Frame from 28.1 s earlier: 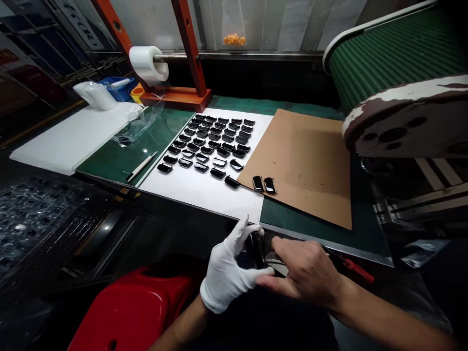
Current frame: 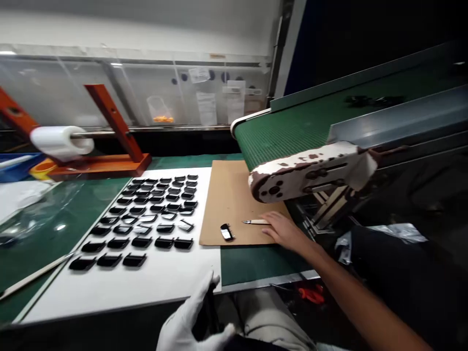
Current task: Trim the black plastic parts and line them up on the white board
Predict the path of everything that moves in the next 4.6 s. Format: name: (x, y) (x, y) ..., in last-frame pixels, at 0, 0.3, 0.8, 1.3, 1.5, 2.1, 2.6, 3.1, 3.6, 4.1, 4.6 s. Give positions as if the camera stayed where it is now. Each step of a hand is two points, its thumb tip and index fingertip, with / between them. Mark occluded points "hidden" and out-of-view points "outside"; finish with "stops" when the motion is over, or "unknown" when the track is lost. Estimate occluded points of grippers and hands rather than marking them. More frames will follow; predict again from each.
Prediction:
white-handled trimming knife: (260, 222) (259, 226) (219, 323) (230, 342) (242, 330) (253, 319) (259, 320) (256, 321) (264, 319) (268, 317) (270, 320)
black plastic part: hidden (202, 307) (225, 319) (230, 343) (233, 346) (234, 345) (237, 345) (237, 338) stops
right hand: (268, 232)/(262, 222) (266, 223)/(264, 224) (264, 298)/(258, 311) outside/(264, 350) outside/(260, 339) outside/(256, 331) outside/(263, 330) outside/(262, 326) outside/(263, 325) outside/(264, 325) outside/(267, 332)

